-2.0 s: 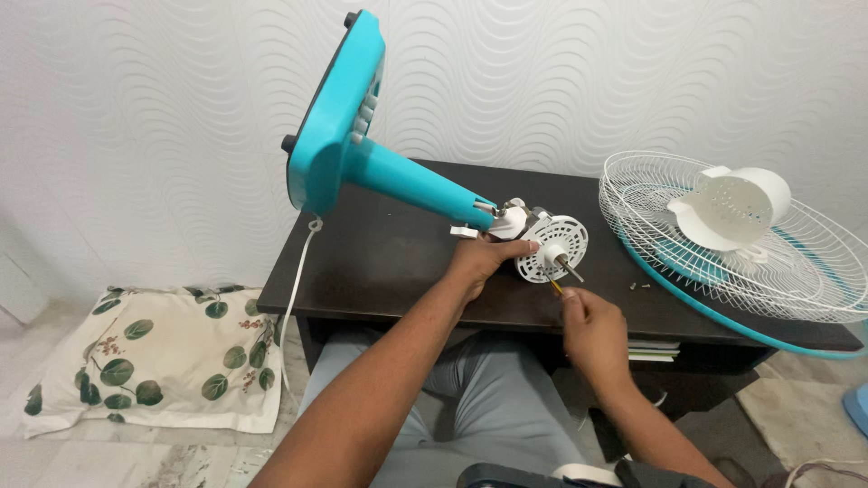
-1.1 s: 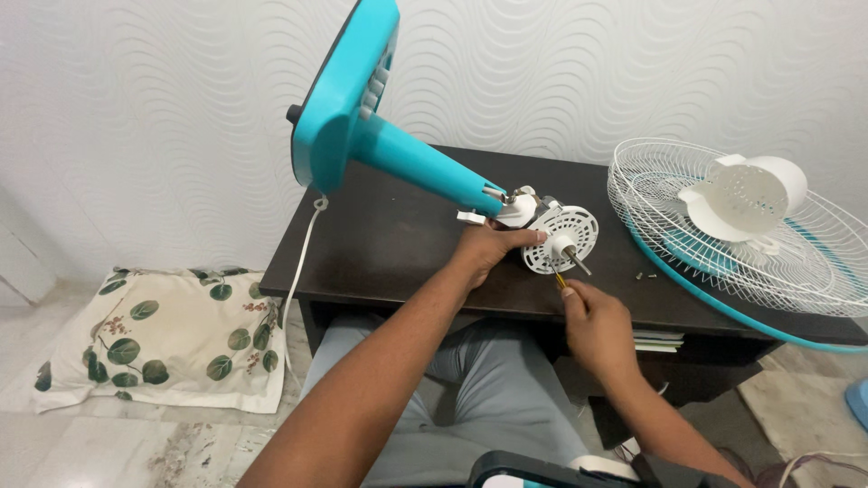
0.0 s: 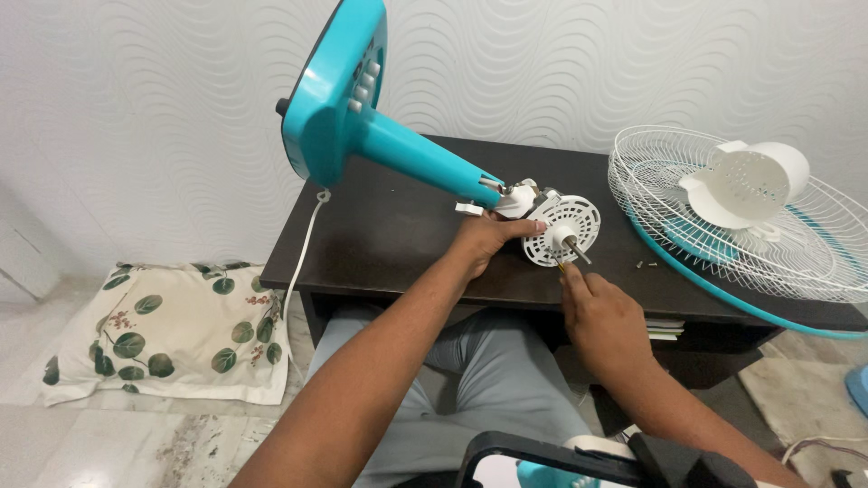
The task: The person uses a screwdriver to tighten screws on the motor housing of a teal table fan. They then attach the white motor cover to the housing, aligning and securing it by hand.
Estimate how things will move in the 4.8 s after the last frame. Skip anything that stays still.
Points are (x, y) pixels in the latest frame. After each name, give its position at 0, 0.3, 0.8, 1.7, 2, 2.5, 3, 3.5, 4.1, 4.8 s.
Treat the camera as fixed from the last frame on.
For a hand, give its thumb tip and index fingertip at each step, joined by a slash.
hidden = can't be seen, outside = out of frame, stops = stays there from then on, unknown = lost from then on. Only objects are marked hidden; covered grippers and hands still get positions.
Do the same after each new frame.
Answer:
teal table fan body: (403, 148) (401, 145) (400, 145) (398, 149) (399, 149) (389, 155) (381, 147) (374, 149) (374, 156) (401, 186)
yellow-handled screwdriver: (563, 270) (559, 273) (566, 268) (560, 267) (568, 266) (558, 267) (550, 265) (539, 263) (547, 267) (565, 262)
left hand: (539, 229)/(529, 206) (539, 229)/(534, 205) (537, 224)/(530, 204) (537, 225)/(526, 202) (538, 216)/(526, 199) (530, 205)/(520, 190) (519, 195)/(508, 184) (511, 194)/(507, 182) (514, 189)/(509, 192) (532, 213)/(510, 197)
right hand: (564, 287)/(567, 268) (562, 283)/(562, 270) (574, 272)/(574, 280) (571, 267)/(555, 266) (574, 274)/(578, 273) (562, 281)/(563, 270) (554, 285)/(561, 270) (544, 267)/(531, 274) (552, 265)/(551, 274) (561, 264)/(567, 257)

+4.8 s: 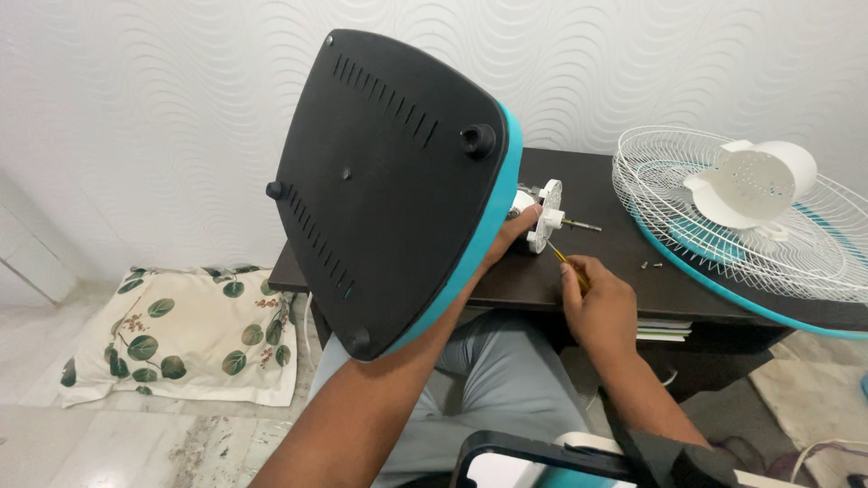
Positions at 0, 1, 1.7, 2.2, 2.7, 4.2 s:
teal table fan body: (407, 192) (363, 175) (377, 132) (369, 136) (366, 140) (371, 130)
yellow-handled screwdriver: (568, 266) (547, 267) (539, 271) (537, 263) (531, 259) (524, 261)
left hand: (535, 217)/(514, 202) (460, 193)/(465, 181) (478, 186)/(483, 173) (475, 182)/(479, 171) (473, 181)/(476, 171) (481, 187)/(484, 178)
right hand: (564, 267)/(571, 260) (539, 268)/(547, 256) (534, 276)/(536, 260) (537, 277)/(535, 259) (537, 281)/(532, 257) (524, 282)/(528, 259)

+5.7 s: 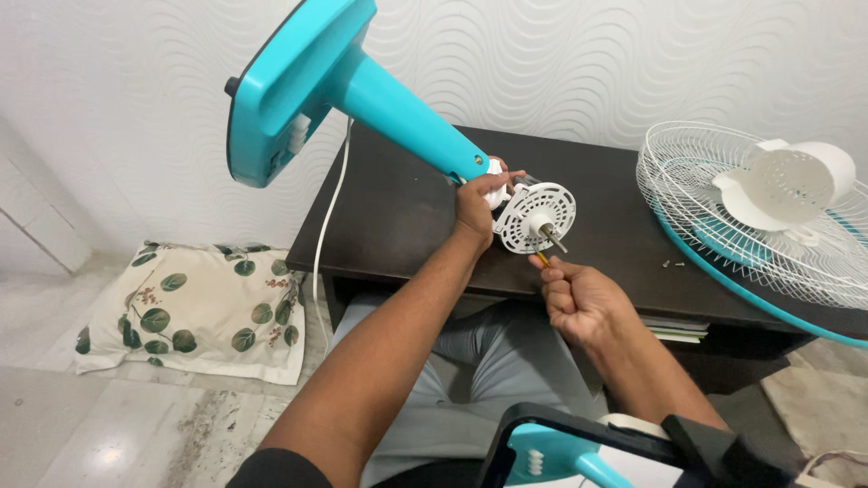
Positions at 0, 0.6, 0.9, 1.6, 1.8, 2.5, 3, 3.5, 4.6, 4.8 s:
teal table fan body: (388, 108) (387, 107) (389, 106) (371, 140) (370, 141) (371, 138) (375, 135) (380, 131) (392, 123) (393, 122)
yellow-handled screwdriver: (542, 259) (540, 258) (544, 259) (549, 268) (549, 268) (550, 268) (551, 272) (571, 281) (581, 209) (582, 210)
left hand: (502, 172)/(506, 169) (499, 174)/(503, 166) (501, 173)/(504, 168) (472, 166)/(481, 161) (470, 166)/(479, 161) (471, 169)/(480, 165) (474, 167)/(484, 164) (474, 165)/(485, 162) (487, 168)/(497, 168) (488, 168)/(497, 169)
right hand: (548, 260)/(532, 264) (542, 277)/(546, 258) (554, 260)/(537, 261) (559, 274)/(544, 270) (559, 277)/(544, 273) (555, 278)/(544, 276) (556, 282)/(543, 280) (561, 289)/(560, 294) (559, 200)/(567, 176) (558, 200)/(566, 177)

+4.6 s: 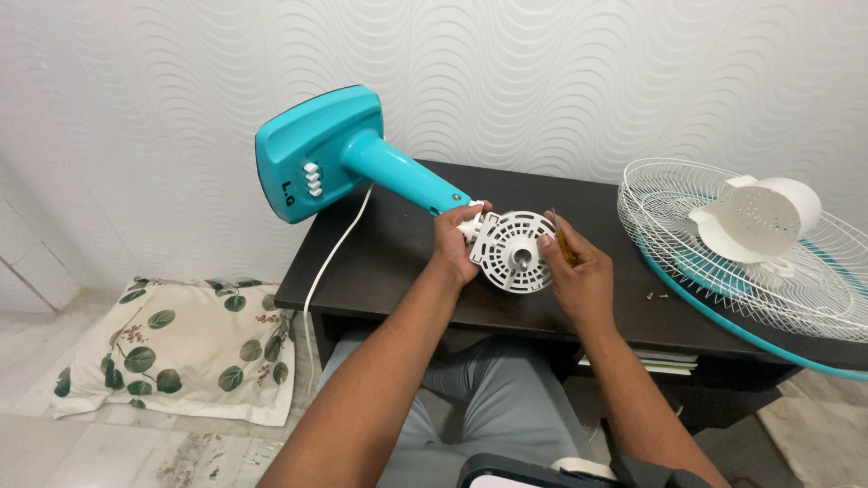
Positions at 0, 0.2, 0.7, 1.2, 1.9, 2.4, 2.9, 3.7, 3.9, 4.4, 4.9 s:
yellow-handled screwdriver: (563, 245) (564, 246) (558, 244) (559, 248) (580, 276) (586, 289) (586, 289) (586, 289) (586, 289) hidden hidden
small metal screw: (650, 296) (650, 296) (650, 296) (650, 296) (650, 296) hidden hidden (624, 285) (590, 259) (533, 255) (537, 255)
right hand: (542, 238)/(549, 215) (541, 237)/(548, 216) (537, 238)/(544, 214) (535, 241)/(545, 213) (573, 274)/(579, 265) (658, 295)/(670, 289) (651, 297)/(656, 295) (627, 286)/(633, 285) (592, 265)/(593, 260) (537, 256)/(542, 249) (542, 263)/(544, 257)

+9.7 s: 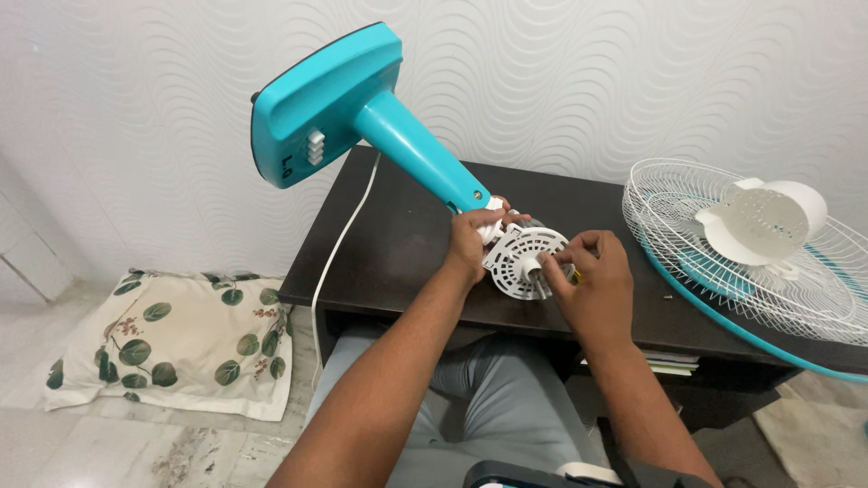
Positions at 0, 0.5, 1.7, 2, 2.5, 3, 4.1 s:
yellow-handled screwdriver: (574, 275) (574, 275) (574, 275) hidden hidden hidden (594, 283)
right hand: (544, 259)/(559, 259) (547, 265)/(551, 252) (560, 252)/(567, 257) (552, 255)/(562, 255) (551, 252)/(569, 257) (560, 246)/(566, 255) (600, 291)/(608, 291)

